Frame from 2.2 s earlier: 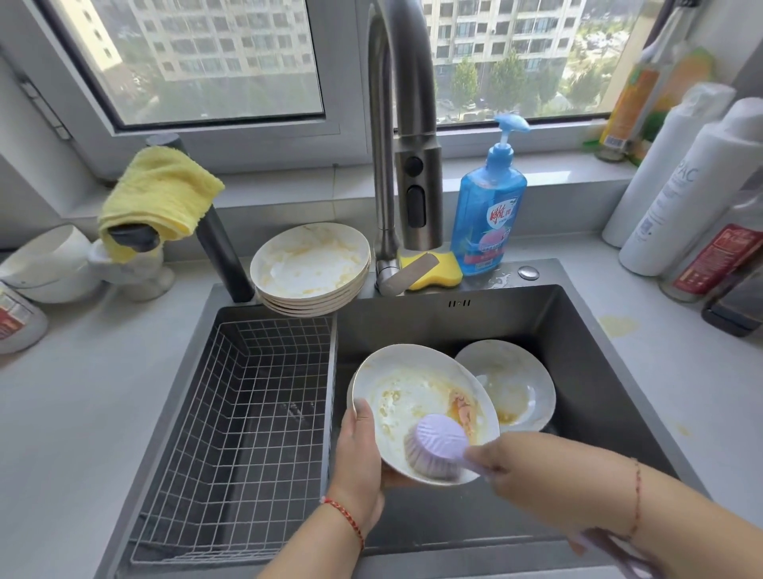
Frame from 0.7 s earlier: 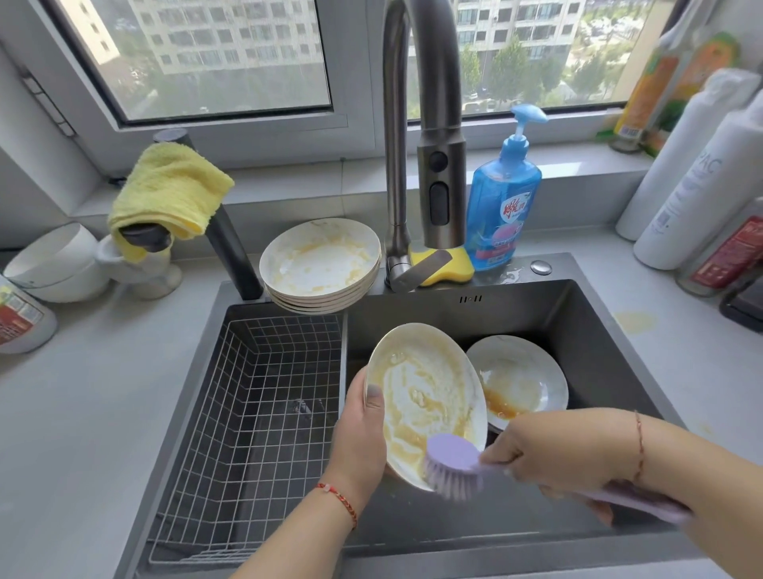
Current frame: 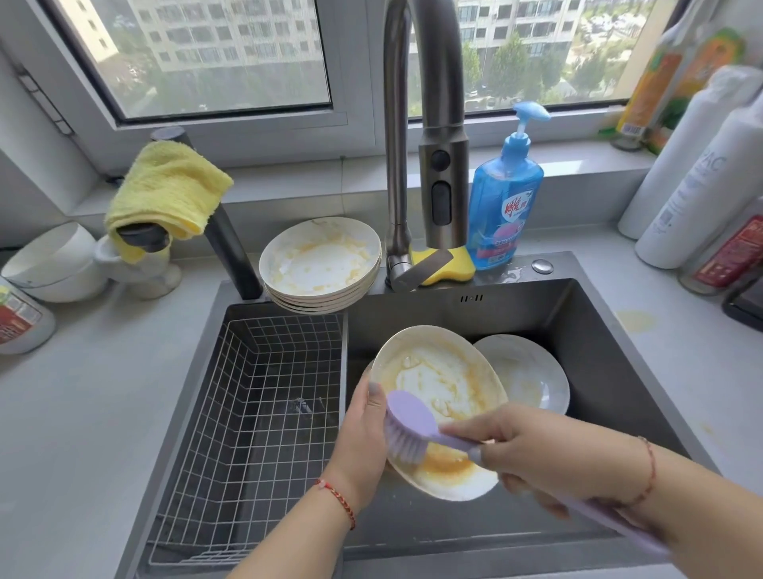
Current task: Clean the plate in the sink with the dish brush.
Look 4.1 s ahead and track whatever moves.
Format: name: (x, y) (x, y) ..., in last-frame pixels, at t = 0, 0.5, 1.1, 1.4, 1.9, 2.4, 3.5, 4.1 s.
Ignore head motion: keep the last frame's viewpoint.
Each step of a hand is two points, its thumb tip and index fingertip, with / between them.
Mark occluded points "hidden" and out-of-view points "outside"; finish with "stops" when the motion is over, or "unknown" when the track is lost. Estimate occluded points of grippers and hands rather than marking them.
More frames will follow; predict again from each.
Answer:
purple dish brush: (472, 449) (513, 421) (517, 381) (539, 399) (535, 439) (530, 446) (447, 435) (518, 423)
white shallow plate: (439, 409) (433, 406) (438, 413) (429, 398) (452, 409) (436, 416) (416, 414) (406, 372)
left hand: (383, 373)/(400, 368) (369, 376)/(390, 368) (369, 377)/(392, 371) (345, 375)/(388, 372) (414, 427)/(401, 396) (431, 484)/(443, 440) (411, 415)/(396, 373) (408, 384)/(370, 353)
right hand: (472, 446)/(428, 421) (520, 436)/(496, 420) (514, 375)/(497, 384) (498, 396)/(516, 417) (505, 432)/(498, 423) (489, 397)/(476, 414) (448, 430)/(410, 399) (483, 400)/(486, 417)

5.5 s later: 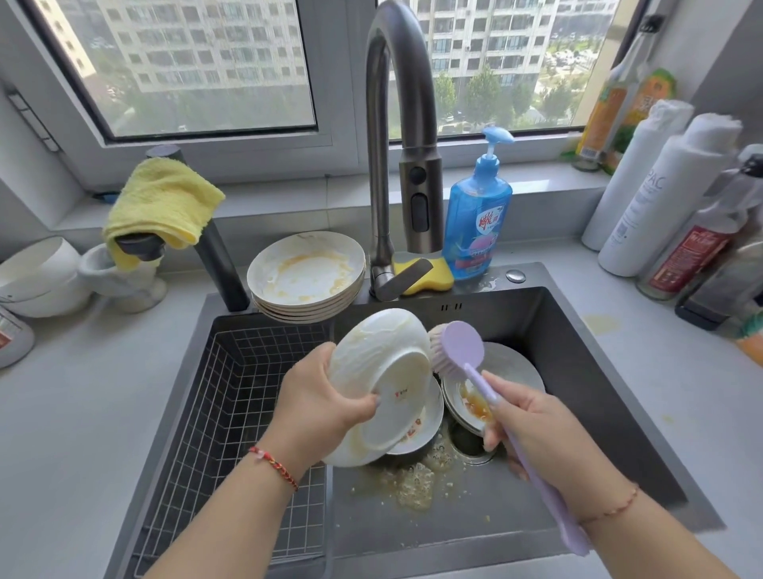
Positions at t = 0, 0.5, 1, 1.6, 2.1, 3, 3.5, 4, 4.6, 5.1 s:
purple dish brush: (495, 402) (468, 372) (440, 384) (485, 416) (499, 364) (499, 397) (485, 381) (436, 405) (490, 419) (499, 362)
white shallow plate: (381, 386) (388, 386) (394, 390) (404, 354) (410, 412) (389, 379) (382, 386) (391, 399) (399, 368) (415, 422)
left hand: (380, 401)/(356, 373) (383, 400)/(360, 374) (389, 397)/(373, 368) (401, 372)/(363, 329) (403, 416)/(379, 369) (384, 399)/(360, 369) (381, 405)/(354, 374) (388, 408)/(366, 384) (390, 391)/(359, 340) (404, 422)/(378, 370)
right hand: (488, 391)/(469, 362) (468, 370)/(442, 332) (434, 385)/(404, 342) (443, 389)/(449, 399) (461, 398)/(474, 358) (492, 393)/(472, 351) (478, 380)/(446, 355) (423, 406)/(384, 362) (442, 398)/(461, 404) (465, 393)/(459, 348)

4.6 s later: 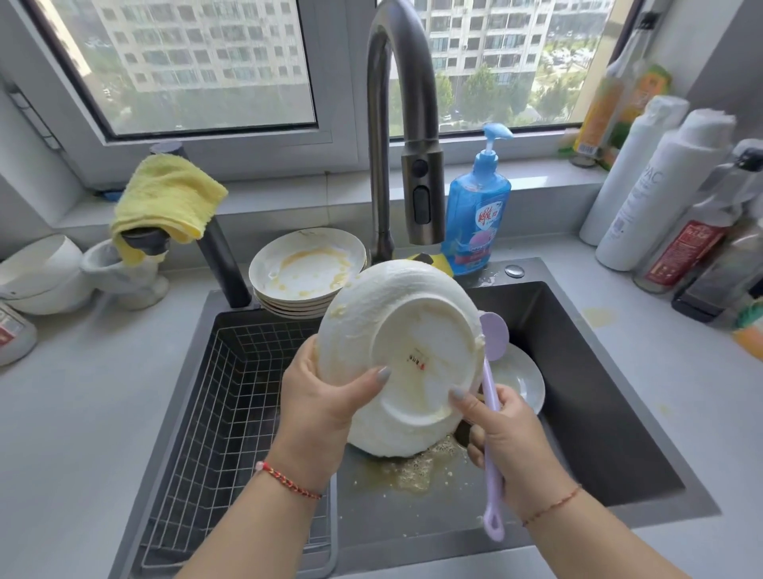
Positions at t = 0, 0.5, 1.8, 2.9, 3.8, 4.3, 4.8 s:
purple dish brush: (491, 408) (499, 352) (490, 362) (523, 397) (534, 396) (503, 372) (463, 428)
white shallow plate: (402, 358) (418, 411) (382, 362) (445, 375) (432, 371) (402, 380) (389, 384)
left hand: (393, 379)/(363, 332) (408, 409)/(381, 361) (388, 380)/(355, 347) (411, 404)/(401, 392) (348, 360)/(395, 363) (335, 363)/(367, 358) (333, 370)/(352, 360)
right hand: (444, 388)/(462, 395) (467, 383)/(461, 339) (486, 362)/(455, 341) (501, 334)/(484, 373) (508, 362)/(498, 372) (501, 362)/(476, 364) (471, 436)/(450, 400)

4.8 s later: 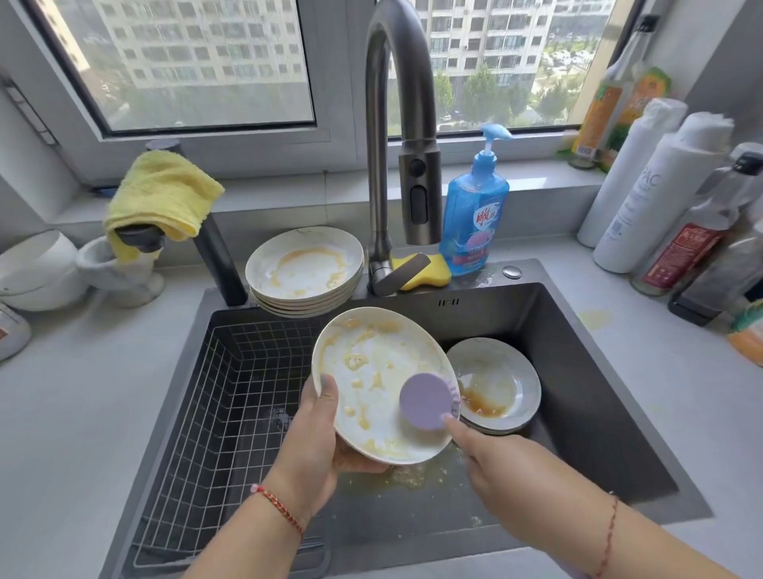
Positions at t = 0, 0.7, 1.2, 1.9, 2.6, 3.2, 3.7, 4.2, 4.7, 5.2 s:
purple dish brush: (458, 430) (453, 448) (468, 394) (438, 416) (498, 391) (502, 393) (523, 392) (545, 389) (541, 391) (529, 405)
white shallow plate: (385, 384) (387, 378) (391, 383) (364, 348) (307, 276) (304, 263) stops
white shallow plate with brown sauce: (391, 394) (391, 394) (391, 394) (391, 394) (391, 394) (391, 394) (391, 394) (391, 394) (393, 388) (405, 377)
left hand: (328, 370)/(348, 360) (320, 362)/(349, 354) (328, 356)/(343, 345) (285, 334)/(311, 323) (254, 282)/(263, 292) (272, 275)/(292, 296) (282, 286)/(312, 313) (375, 431)/(365, 439) (381, 428)/(374, 424) (385, 405)/(386, 405)
right hand: (466, 437)/(446, 401) (451, 437)/(419, 434) (464, 390)/(452, 371) (440, 408)/(401, 386) (500, 392)/(473, 355) (504, 399)/(479, 360) (524, 396)/(498, 358) (544, 391)/(522, 357) (540, 391)/(519, 358) (530, 409)/(503, 377)

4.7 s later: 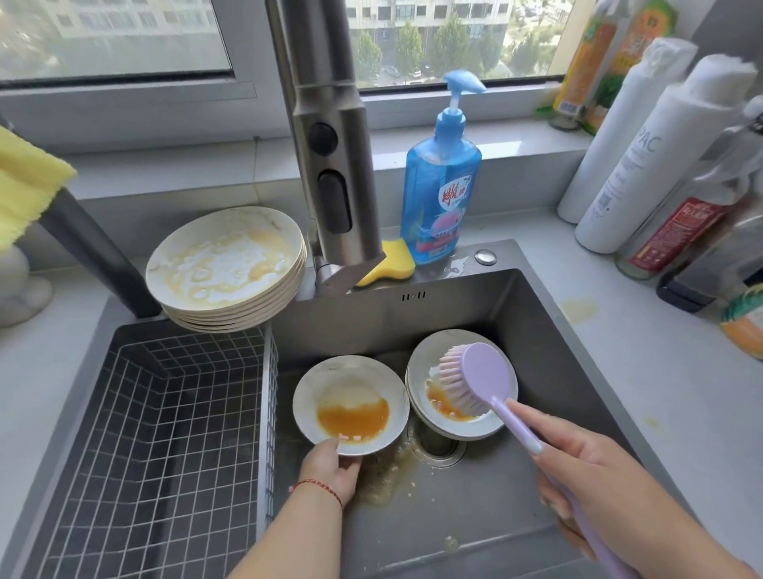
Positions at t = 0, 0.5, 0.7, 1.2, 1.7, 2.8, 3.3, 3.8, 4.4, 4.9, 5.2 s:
purple dish brush: (526, 438) (510, 449) (475, 461) (434, 427) (420, 542) (485, 461) (445, 555) (492, 457) (473, 426) (407, 457) (492, 387)
white shallow plate with brown sauce: (351, 405) (359, 403) (370, 415) (398, 475) (377, 503) (391, 507) (403, 528) (393, 493) (401, 489) (406, 493) (375, 473)
left hand: (341, 446)/(335, 438) (341, 427)/(344, 423) (326, 416)/(347, 416) (318, 439)/(348, 429) (302, 446)/(333, 431) (312, 425)/(345, 420) (327, 428)/(358, 418) (306, 424)/(338, 413) (312, 415)/(344, 405) (319, 416)/(357, 409) (288, 407)/(315, 393)
right hand: (523, 434)/(497, 395) (511, 454)/(477, 412) (485, 471)/(441, 430) (426, 432)/(408, 422) (432, 529)/(378, 529) (501, 498)/(481, 458) (457, 544)/(426, 544) (502, 492)/(472, 445) (487, 449)/(454, 399) (407, 453)/(388, 446) (478, 389)/(488, 395)

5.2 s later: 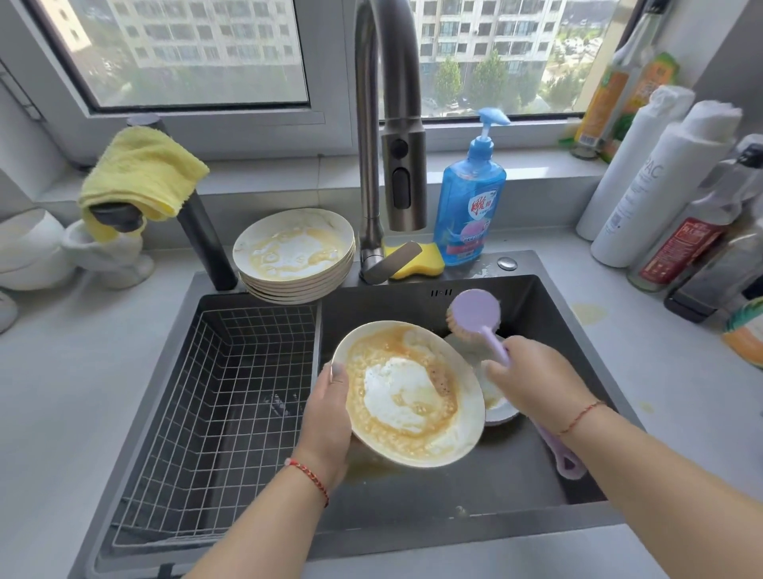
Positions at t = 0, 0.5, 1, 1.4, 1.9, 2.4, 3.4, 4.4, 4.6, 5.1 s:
purple dish brush: (502, 355) (510, 406) (497, 412) (479, 414) (443, 386) (475, 373) (495, 401) (504, 364) (477, 372) (489, 361)
white shallow plate with brown sauce: (408, 393) (414, 380) (427, 385) (403, 383) (396, 397) (394, 391) (404, 362) (386, 375) stops
left hand: (342, 350)/(358, 350) (343, 362)/(372, 363) (403, 403)/(395, 387) (398, 446)/(416, 414) (402, 405)/(381, 374) (394, 402)/(372, 374) (400, 383)/(366, 338) (386, 388)/(366, 356) (386, 384)/(365, 355) (381, 387)/(359, 360)
right hand: (490, 355)/(498, 361) (481, 393)/(483, 391) (472, 394)/(466, 390) (446, 384)/(442, 393) (431, 375)/(409, 351) (459, 349)/(433, 342) (452, 380)/(470, 391) (493, 362)/(480, 321) (469, 373)/(445, 330) (484, 362)/(458, 330)

